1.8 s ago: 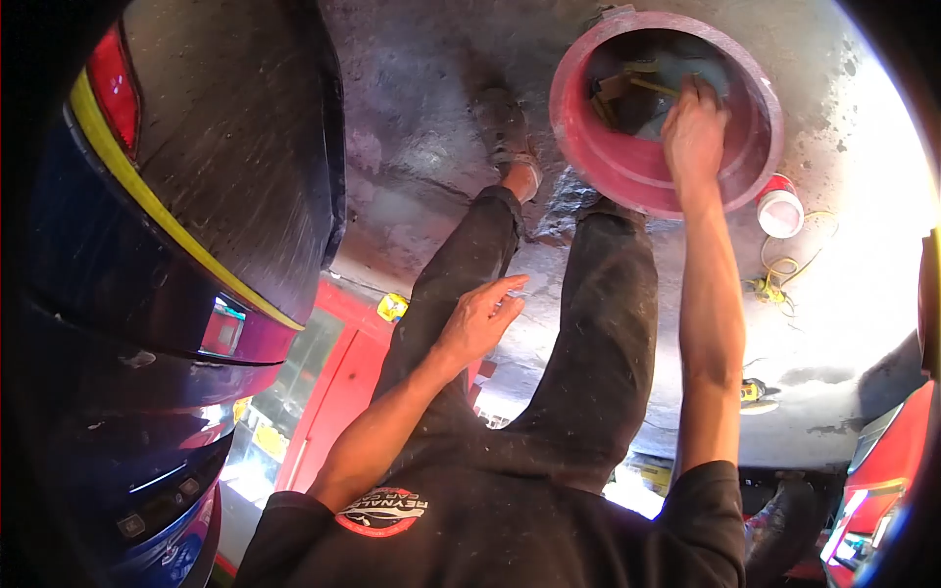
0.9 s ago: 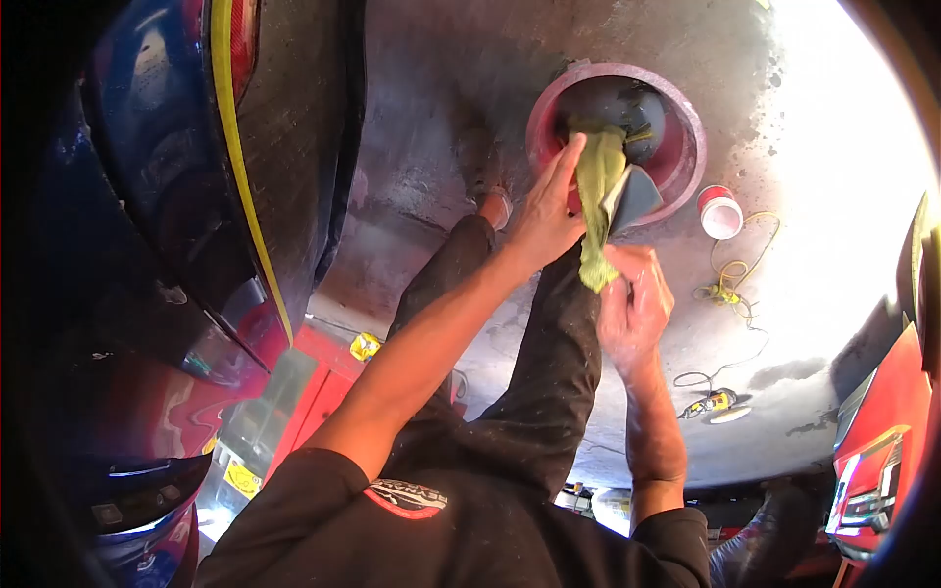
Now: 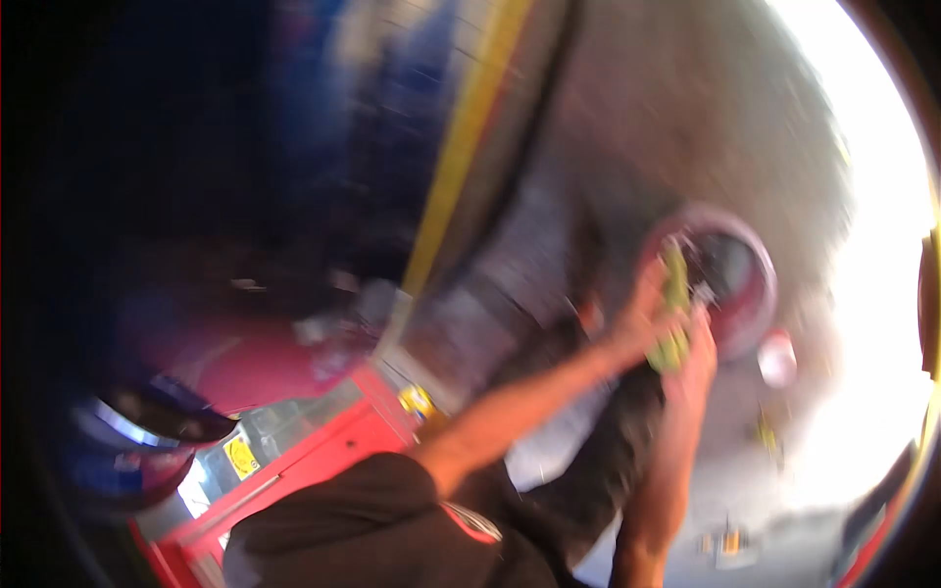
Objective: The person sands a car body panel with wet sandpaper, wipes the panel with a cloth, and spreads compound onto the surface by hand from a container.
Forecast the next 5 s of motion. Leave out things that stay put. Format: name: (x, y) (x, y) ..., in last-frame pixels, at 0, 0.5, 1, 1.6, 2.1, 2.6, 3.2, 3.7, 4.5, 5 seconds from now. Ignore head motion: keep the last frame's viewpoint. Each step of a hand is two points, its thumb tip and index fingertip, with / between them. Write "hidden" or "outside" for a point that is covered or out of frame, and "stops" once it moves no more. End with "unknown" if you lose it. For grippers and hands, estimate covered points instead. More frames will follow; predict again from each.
yellow-green wiping cloth: (672, 309) (704, 337) (697, 308) (614, 556) hidden hidden outside outside (474, 528) (519, 485)
left hand: (679, 316)/(663, 263) (730, 336)/(712, 325) (709, 299)/(699, 307) (537, 577)/outside outside outside outside/(420, 577) outside/(476, 562) (465, 549)/(483, 530) (515, 514)/(528, 498)
right hand: (697, 315)/(683, 303) (737, 353)/(699, 312) (648, 331)/(653, 317) (575, 567)/(577, 547) outside (562, 584)/(581, 581) outside outside (472, 535)/(481, 520) (518, 506)/(535, 488)

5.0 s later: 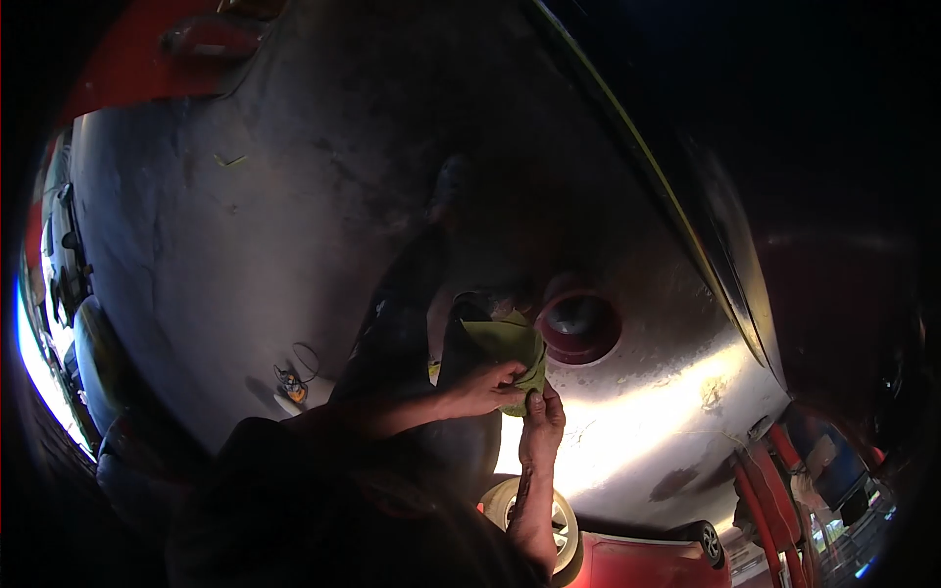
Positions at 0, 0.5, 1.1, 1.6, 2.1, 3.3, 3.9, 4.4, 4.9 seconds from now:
yellow-green wiping cloth: (509, 353) (525, 341) (570, 355) (769, 122) outside (872, 394) (840, 448) (828, 443) (813, 435)
left hand: (524, 396)/(528, 382) (529, 345)/(534, 332) (538, 308)/(556, 297) (484, 273)/(497, 260) (436, 221)/(448, 211) (466, 230)/(469, 222) (459, 286)/(459, 275) (508, 330)/(505, 306) (571, 315)/(572, 295)
right hand: (537, 394)/(534, 377) (536, 372)/(543, 364) (587, 371)/(604, 347) (679, 122)/(755, 93) outside (844, 356)/(877, 389) (853, 433)/(854, 464) (834, 455)/(833, 449) (814, 428)/(818, 429)

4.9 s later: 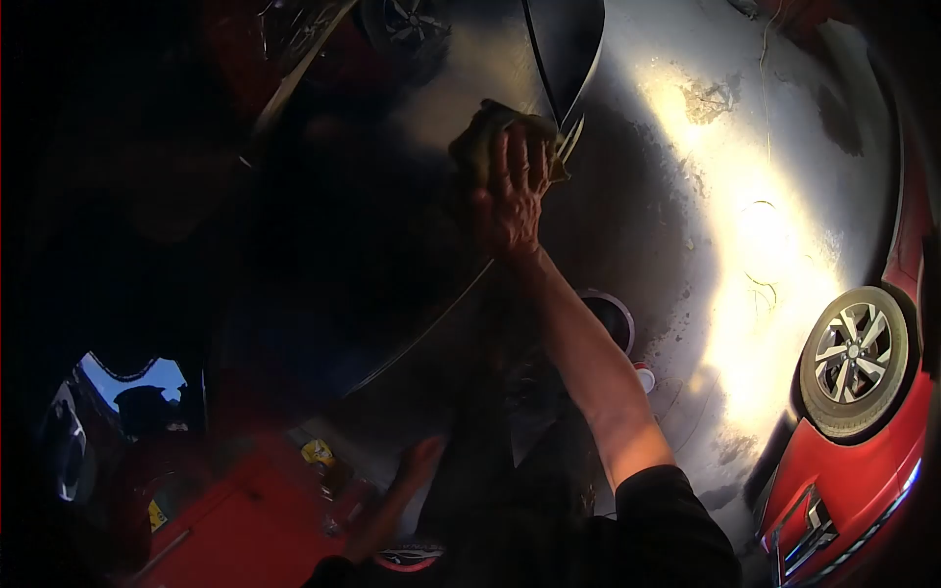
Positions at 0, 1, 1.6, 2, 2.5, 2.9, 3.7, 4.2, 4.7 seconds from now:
yellow-green wiping cloth: (507, 144) (386, 362) (370, 358) (560, 118) (536, 68) (435, 280) (497, 208) (394, 226) (496, 177)
left hand: (441, 449)/(441, 437) (387, 429)/(391, 417) (392, 428)/(392, 416) (391, 429)/(393, 418) (385, 427)/(385, 415) (382, 441)/(382, 431) (381, 448)/(381, 438) (415, 489)/(413, 478) (393, 477)/(390, 466)
right hand: (472, 188)/(498, 134) (422, 341)/(424, 326) (344, 396)/(341, 364) (513, 97)/(538, 64) (434, 82)/(468, 31) (354, 340)/(362, 309) (418, 247)/(454, 213) (342, 338)/(329, 283) (387, 233)/(395, 194)

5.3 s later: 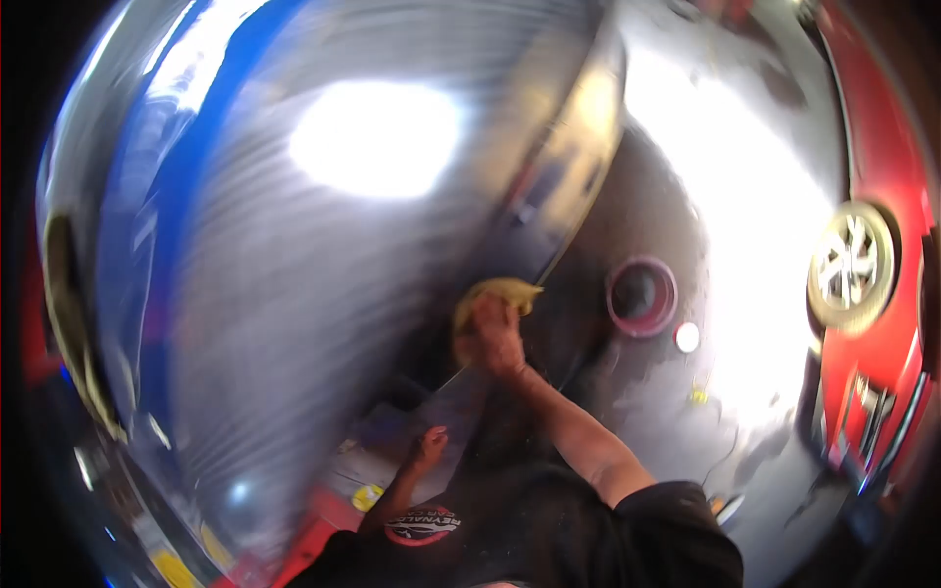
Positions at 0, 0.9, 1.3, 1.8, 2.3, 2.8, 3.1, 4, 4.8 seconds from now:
yellow-green wiping cloth: (494, 306) (246, 317) (81, 324) stops
pink plastic bucket: (641, 295) (641, 295) (641, 295) (641, 295) (641, 295) (641, 295) (641, 295) (670, 261) (685, 256)
left hand: (444, 439)/(442, 430) (485, 503)/(480, 495) (495, 512)/(497, 513) (421, 463)/(424, 458) (489, 488)/(485, 481) (619, 457)/(610, 449) (630, 456)/(610, 437) (619, 437)/(595, 424) (616, 437)/(599, 417)

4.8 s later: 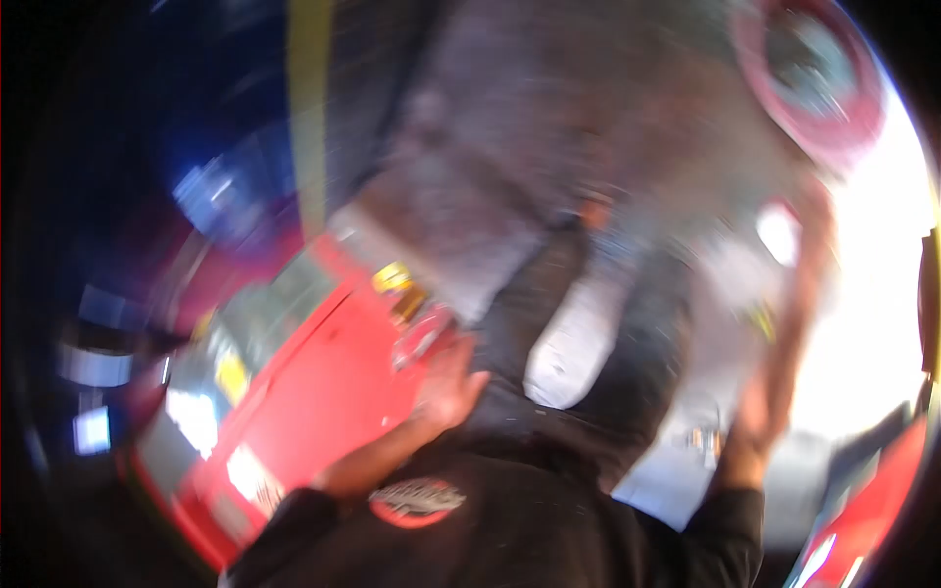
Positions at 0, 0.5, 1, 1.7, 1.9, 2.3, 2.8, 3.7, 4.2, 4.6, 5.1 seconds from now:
yellow-green wiping cloth: (66, 334) (66, 334) (66, 334) (66, 334) (66, 334) (66, 334) (66, 334) (254, 393) (140, 338) (200, 190) hidden
left hand: (483, 377)/(468, 335) (484, 370)/(471, 332) (497, 382)/(477, 339) (492, 400)/(472, 361) (493, 416)/(476, 380) (475, 411)/(471, 391) (131, 498)/(132, 495) (234, 415)/(234, 400) (129, 377)/(108, 379) (187, 265)/(164, 241) unknown
right hand: (805, 206)/(804, 191) (760, 249)/(781, 238) (764, 241)/(772, 237) (777, 289)/(763, 288) (726, 312)/(712, 307) (598, 366)/(594, 375) (622, 466)/(621, 466) (673, 555)/(685, 519) (634, 543)/(631, 523) (633, 506)/(617, 498) (772, 549)/(763, 507)

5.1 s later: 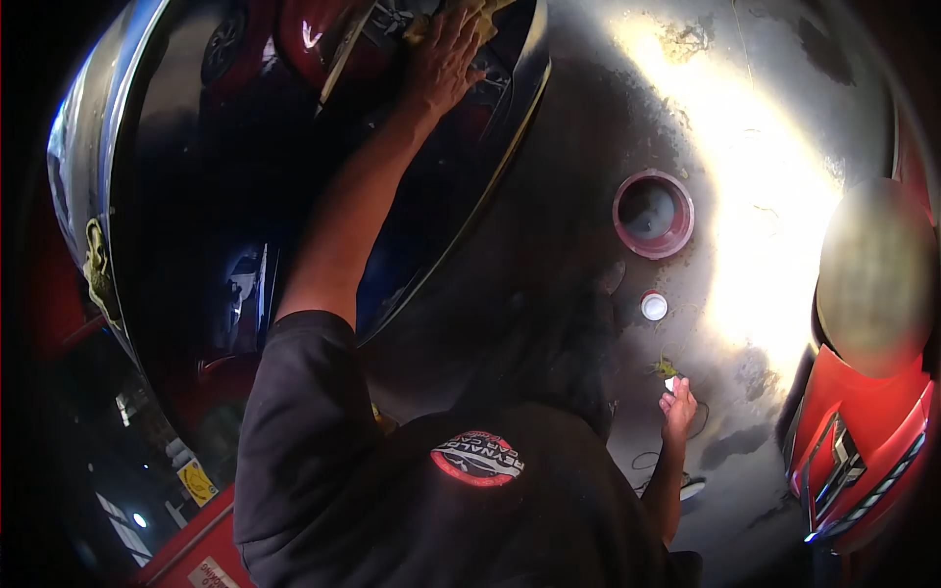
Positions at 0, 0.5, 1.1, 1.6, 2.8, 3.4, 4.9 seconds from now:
yellow-green wiping cloth: (463, 21) (494, 134) (493, 150) (512, 70) (404, 214) (404, 228) (422, 253)
left hand: (481, 71)/(479, 31) (480, 182)/(492, 156) (475, 198)/(485, 170) (504, 135)/(507, 93) (376, 259)/(394, 232) (371, 262)/(394, 242) (415, 291)/(423, 264)
right hand: (686, 380)/(675, 379) (660, 377)/(647, 377) (656, 348)/(643, 347) (673, 341)/(659, 339) (667, 314)/(654, 312) (668, 331)/(655, 330) (637, 324)/(627, 324)

